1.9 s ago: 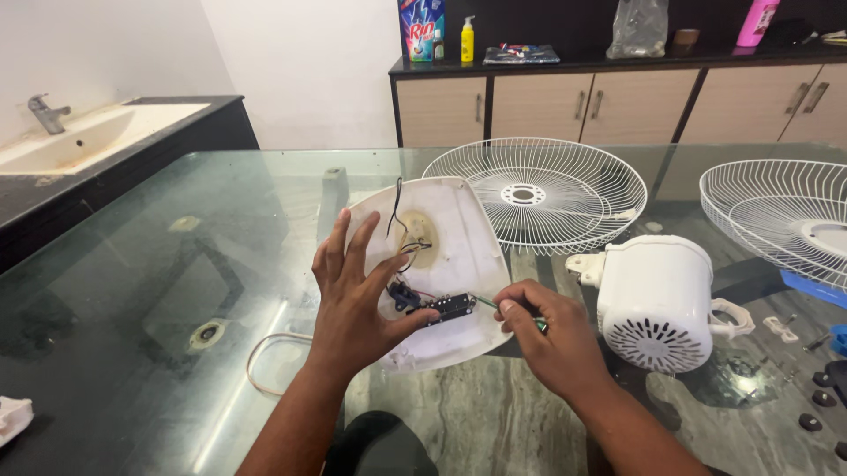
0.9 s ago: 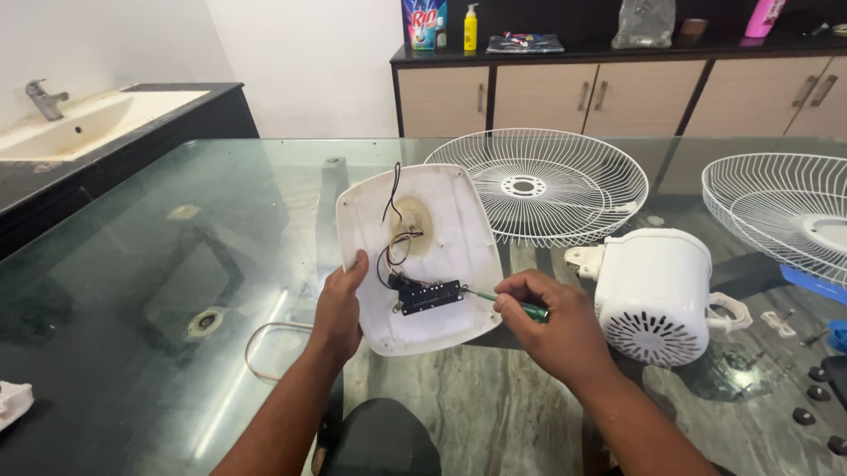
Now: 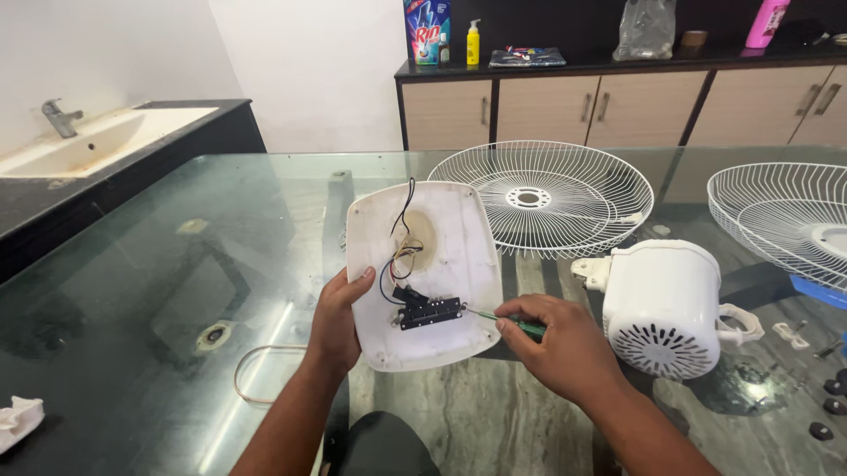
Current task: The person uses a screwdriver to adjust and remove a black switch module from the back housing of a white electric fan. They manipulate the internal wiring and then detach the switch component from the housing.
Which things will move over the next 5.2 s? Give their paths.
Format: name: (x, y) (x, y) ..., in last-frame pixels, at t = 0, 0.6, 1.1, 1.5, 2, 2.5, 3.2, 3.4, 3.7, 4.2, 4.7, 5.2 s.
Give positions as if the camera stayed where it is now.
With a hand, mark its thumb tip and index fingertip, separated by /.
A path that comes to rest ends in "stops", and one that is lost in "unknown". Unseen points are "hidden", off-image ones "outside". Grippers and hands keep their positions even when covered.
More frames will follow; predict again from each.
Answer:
left hand: (370, 273)/(390, 259) (392, 289)/(410, 272) (391, 293)/(414, 278) (396, 301)/(413, 287) (401, 304)/(416, 287) (402, 312)/(419, 294) (398, 339)/(408, 309) (396, 338)/(408, 309) (395, 342)/(409, 309) (397, 341)/(411, 311) (405, 346)/(418, 306) (406, 355)/(424, 303)
right hand: (504, 329)/(503, 316) (499, 321)/(500, 311) (507, 321)/(506, 310) (507, 318)/(507, 307) (504, 320)/(507, 313) (507, 320)/(508, 310) (511, 308)/(510, 327) (513, 310)/(507, 332) (511, 317)/(511, 322) (507, 318)/(507, 310) (504, 315)/(508, 315) (504, 314)/(507, 307)

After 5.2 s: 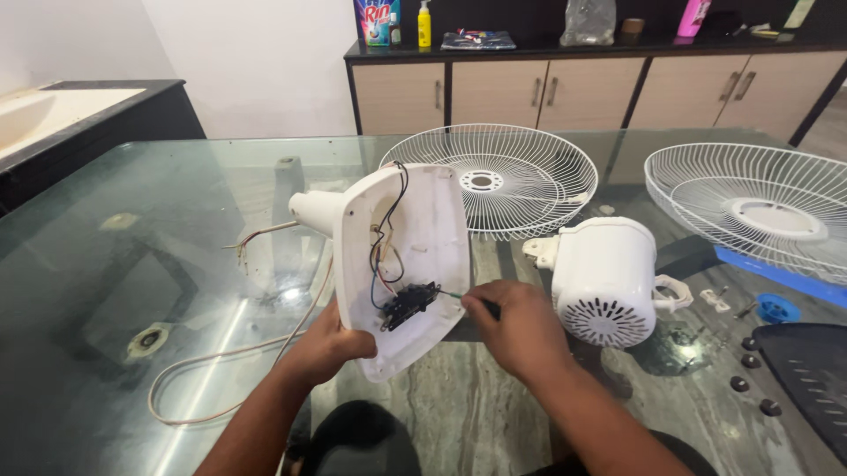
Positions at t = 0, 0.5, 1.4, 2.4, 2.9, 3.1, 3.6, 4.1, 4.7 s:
right hand: (466, 300)/(469, 294) (460, 299)/(461, 317) (465, 305)/(475, 316) (456, 308)/(466, 303) (474, 314)/(476, 302) (462, 307)/(474, 298) (472, 312)/(473, 300) (473, 299)/(477, 296) (464, 309)/(469, 290)

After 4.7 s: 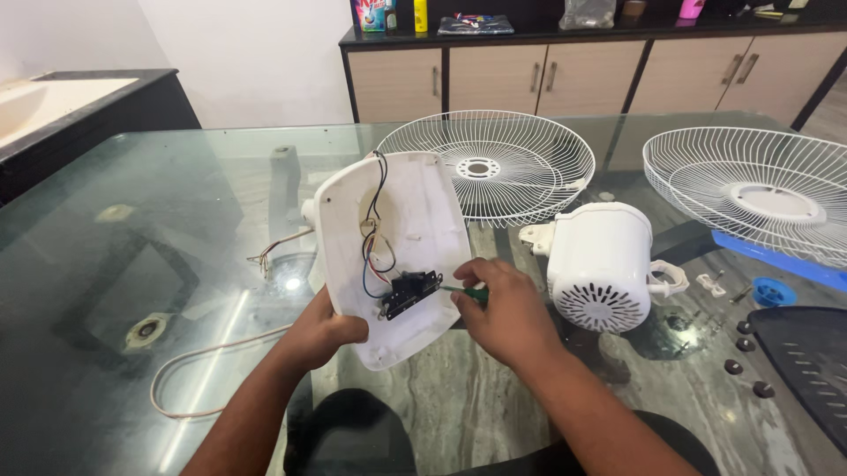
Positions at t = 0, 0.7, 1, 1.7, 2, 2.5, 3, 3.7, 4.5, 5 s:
green-handled screwdriver: (467, 292) (474, 271) (473, 274) (465, 281) (464, 284) (466, 284) (473, 280) (478, 277) (478, 275) (480, 270)
left hand: (358, 331)/(376, 285) (360, 329)/(377, 287) (361, 333)/(379, 289) (360, 333)/(379, 294) (362, 334)/(380, 299) (361, 337)/(383, 301) (362, 337)/(383, 299) (363, 333)/(381, 289) (363, 330)/(376, 292) (363, 326)/(374, 296)
right hand: (456, 294)/(461, 276) (459, 274)/(475, 283) (464, 286)/(469, 288) (447, 292)/(461, 292) (449, 295)/(462, 299) (453, 296)/(462, 300) (458, 294)/(466, 292) (470, 284)/(467, 277) (466, 285)/(471, 278) (462, 282)/(473, 280)

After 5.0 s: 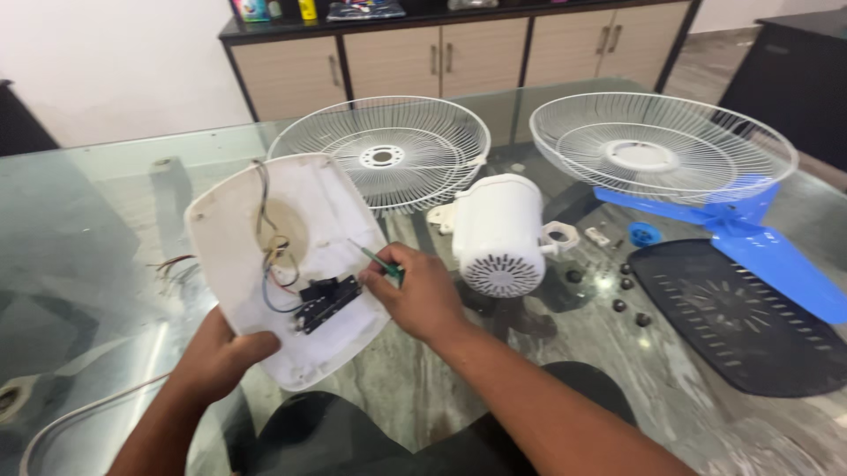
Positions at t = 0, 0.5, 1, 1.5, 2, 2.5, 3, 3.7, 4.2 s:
green-handled screwdriver: (380, 262) (373, 268) (373, 269) (373, 274) (368, 273) (371, 279) (370, 280) (368, 280) (563, 280)
right hand: (363, 277)/(375, 273) (361, 283)/(362, 271) (357, 282)/(359, 269) (359, 290)/(363, 276) (356, 286)/(359, 275) (357, 296)/(362, 286) (359, 295)/(362, 282) (357, 293)/(358, 281) (537, 281)/(543, 260)

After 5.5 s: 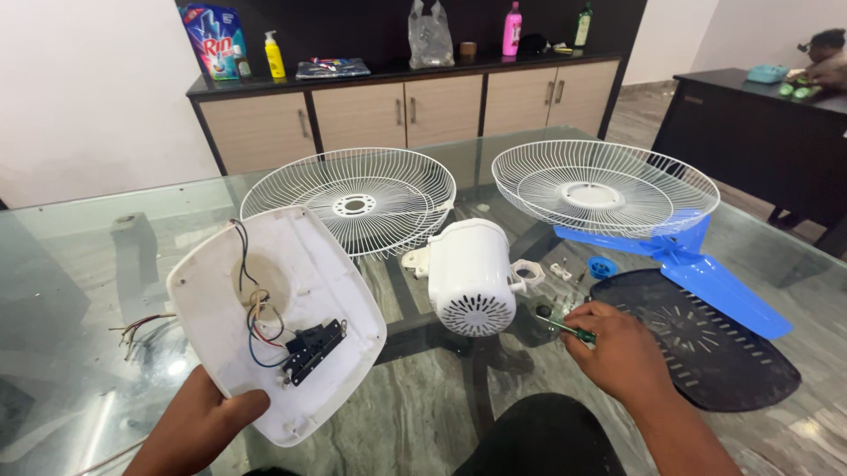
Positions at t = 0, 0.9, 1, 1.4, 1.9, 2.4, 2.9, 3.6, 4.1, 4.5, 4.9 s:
green-handled screwdriver: (570, 329) (388, 316) (325, 328) (332, 370) (334, 375) (336, 382) (332, 384) (335, 383) (328, 381) (335, 373) (341, 369)
right hand: (566, 341)/(567, 329) (375, 327)/(384, 307) (314, 342)/(317, 321) (328, 377)/(323, 340) (323, 387)/(322, 367) (322, 391)/(325, 381) (318, 396)/(321, 378) (310, 385)/(337, 395) (315, 391)/(319, 378) (322, 369)/(336, 391) (330, 357)/(333, 388)

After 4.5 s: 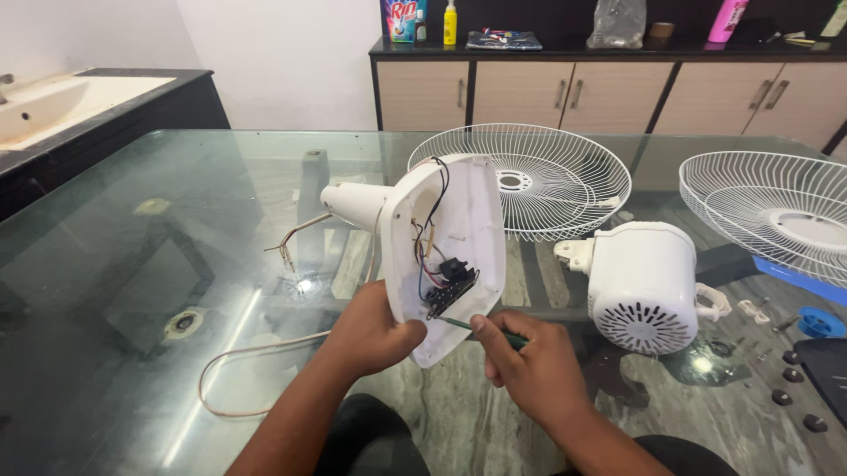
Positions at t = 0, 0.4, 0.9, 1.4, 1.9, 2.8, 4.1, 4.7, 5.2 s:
right hand: (477, 324)/(482, 349) (483, 315)/(477, 345) (466, 338)/(471, 332) (474, 330)/(484, 339) (466, 336)/(473, 322) (466, 336)/(472, 327) (465, 337)/(464, 318) (466, 343)/(471, 330) (470, 340)/(476, 327)

